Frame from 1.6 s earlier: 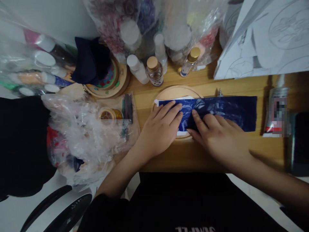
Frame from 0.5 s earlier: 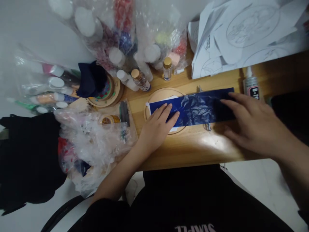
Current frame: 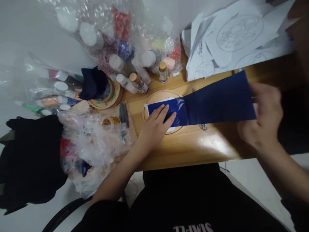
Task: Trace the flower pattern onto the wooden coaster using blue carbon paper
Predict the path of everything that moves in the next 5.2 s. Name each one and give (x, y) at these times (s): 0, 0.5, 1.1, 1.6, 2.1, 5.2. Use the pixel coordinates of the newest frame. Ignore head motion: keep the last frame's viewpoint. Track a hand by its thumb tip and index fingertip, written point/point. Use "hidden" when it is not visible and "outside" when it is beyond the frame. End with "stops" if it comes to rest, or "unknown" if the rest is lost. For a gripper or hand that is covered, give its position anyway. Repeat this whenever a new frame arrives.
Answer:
blue carbon paper strip: (200, 106) (198, 109) (200, 109) (197, 111) (204, 109) (155, 120)
left hand: (162, 121)/(174, 114) (164, 122)/(174, 114) (166, 121)/(175, 114) (168, 121)/(174, 114) (168, 121)/(174, 114) (141, 106)/(150, 103)
right hand: (245, 104)/(235, 89) (223, 102)/(227, 110) (223, 110)/(238, 116) unknown

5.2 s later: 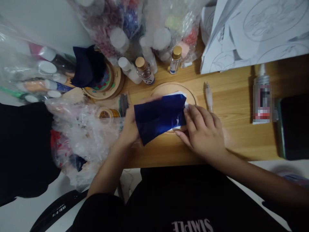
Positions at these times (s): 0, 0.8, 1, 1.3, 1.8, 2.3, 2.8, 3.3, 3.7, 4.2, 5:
left hand: (147, 99)/(156, 96) (180, 107)/(173, 106) (184, 103)/(174, 106) (183, 96)/(176, 102) (180, 96)/(175, 102) (183, 94)/(178, 97) (183, 94)/(180, 96) (182, 97)/(180, 95) (179, 101)/(180, 95) stops
right hand: (175, 130)/(184, 109) (174, 132)/(185, 109) (174, 131)/(186, 109) (175, 131)/(186, 110) (175, 132)/(186, 110) (176, 133)/(186, 109) (180, 138)/(181, 109) (180, 140)/(180, 112) (182, 140)/(180, 112) stops

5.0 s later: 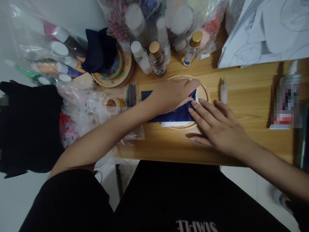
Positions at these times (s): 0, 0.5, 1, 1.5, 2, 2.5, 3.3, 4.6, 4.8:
blue carbon paper strip: (171, 114) (171, 113) (170, 113) (171, 113) (173, 116) (168, 100) stops
left hand: (190, 98)/(193, 88) (185, 97)/(188, 87) (184, 97)/(182, 89) (185, 98)/(183, 90) (187, 101)/(190, 98) (180, 113)/(187, 106) (180, 117)/(193, 114) (180, 119)/(196, 119) (180, 116)/(192, 115)
right hand: (188, 136)/(190, 108) (187, 136)/(190, 108) (188, 134)/(190, 108) (188, 134)/(190, 107) (188, 136)/(189, 107) (189, 134)/(191, 110) (189, 138)/(197, 101) (196, 107)/(193, 91) (196, 108)/(193, 91)

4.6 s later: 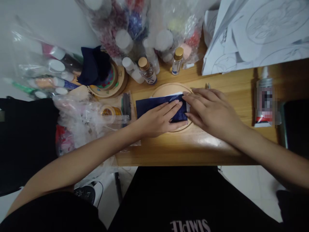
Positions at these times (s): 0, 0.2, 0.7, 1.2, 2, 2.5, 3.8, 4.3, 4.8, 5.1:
blue carbon paper strip: (160, 105) (161, 105) (162, 111) (172, 112) (164, 115) (172, 119) hidden hidden (144, 185) (163, 139)
left hand: (173, 123)/(188, 122) (172, 120)/(184, 119) (137, 114)/(137, 109) (173, 106)/(177, 101) (175, 98)/(175, 100) (174, 102)/(169, 101) unknown
right hand: (187, 112)/(182, 97) (186, 112)/(183, 97) (187, 112)/(181, 97) (198, 103)/(195, 106) (207, 115)/(198, 114) (200, 112)/(186, 105) unknown

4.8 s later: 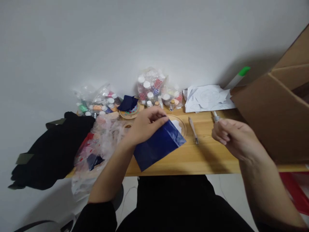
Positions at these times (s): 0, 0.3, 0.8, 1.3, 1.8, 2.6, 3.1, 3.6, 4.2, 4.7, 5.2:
blue carbon paper strip: (158, 144) (165, 145) (162, 134) (162, 134) (161, 140) (181, 132) (178, 119) (177, 119) (177, 121) stops
left hand: (169, 119)/(168, 121) (177, 132)/(180, 131) (161, 131)/(176, 134) (152, 154)/(145, 150) (145, 154)/(140, 147) (161, 145)/(163, 143) (157, 134)/(159, 132) (164, 127)/(166, 123) (165, 126)/(169, 120) stops
right hand: (216, 125)/(223, 137) (207, 137)/(207, 141) (192, 139)/(187, 143) (187, 145)/(191, 144) (153, 153)/(150, 147) (212, 132)/(213, 136) (202, 116)/(207, 118) (197, 110)/(200, 114) (199, 117)/(203, 119) (199, 120)/(202, 121) (200, 121)/(202, 122)

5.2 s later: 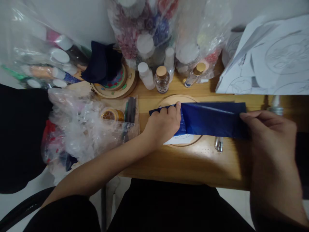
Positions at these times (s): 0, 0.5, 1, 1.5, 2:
right hand: (238, 115)/(241, 115) (240, 116)/(244, 116) (241, 117)/(247, 116) (243, 115)/(246, 115) (241, 109)/(242, 111)

